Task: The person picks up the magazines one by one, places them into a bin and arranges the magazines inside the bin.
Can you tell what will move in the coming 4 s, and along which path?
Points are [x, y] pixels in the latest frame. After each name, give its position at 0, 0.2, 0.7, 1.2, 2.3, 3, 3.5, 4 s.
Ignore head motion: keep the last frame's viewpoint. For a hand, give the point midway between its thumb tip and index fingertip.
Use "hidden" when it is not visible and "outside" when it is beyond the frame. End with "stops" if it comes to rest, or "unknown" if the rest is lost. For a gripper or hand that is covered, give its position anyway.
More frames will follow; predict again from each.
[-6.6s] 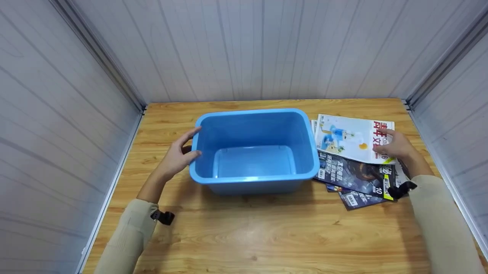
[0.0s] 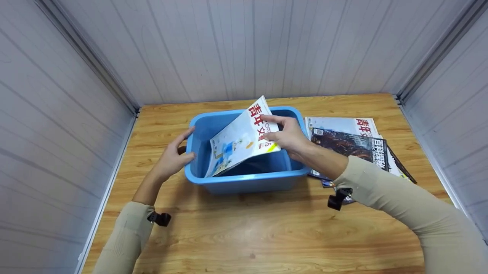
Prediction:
white magazine with red title: [242, 141] [241, 143] [239, 147] [241, 149] [246, 155] [249, 164] stops
right hand: [260, 123] [257, 125] [249, 133] [251, 135] [264, 150] [267, 144] [265, 143] [268, 133]

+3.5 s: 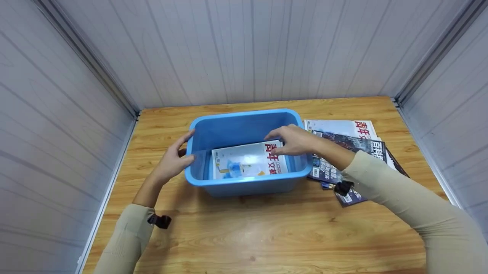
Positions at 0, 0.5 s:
right hand: [265, 145] [268, 136]

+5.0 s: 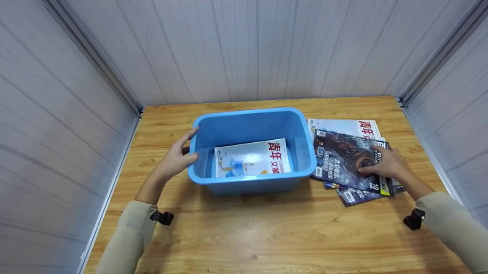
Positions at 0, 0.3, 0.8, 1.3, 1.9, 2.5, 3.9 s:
right hand: [364, 157] [365, 159] [365, 158] [366, 158] [368, 155] [368, 153] [366, 146]

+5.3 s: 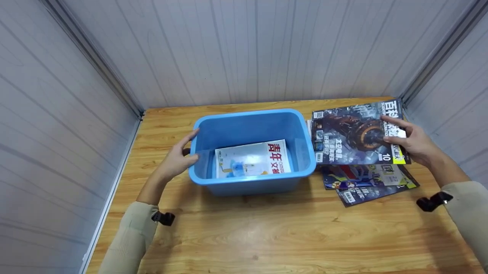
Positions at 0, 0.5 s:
left hand: [197, 141] [203, 170]

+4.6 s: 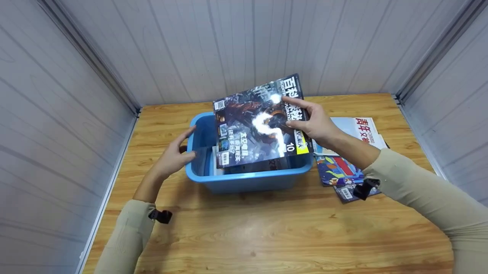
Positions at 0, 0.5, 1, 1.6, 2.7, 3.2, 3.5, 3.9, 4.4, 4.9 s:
dark sci-fi cover magazine: [259, 124] [260, 123] [256, 126] [255, 125] [254, 136] [256, 138] [257, 139] [257, 139] [260, 142] [259, 147]
left hand: [195, 137] [204, 125] [203, 126] [201, 123] stops
right hand: [282, 109] [281, 108] [275, 112] [274, 112] [268, 125] [268, 128] [268, 131] [273, 131] [280, 129] [279, 127]

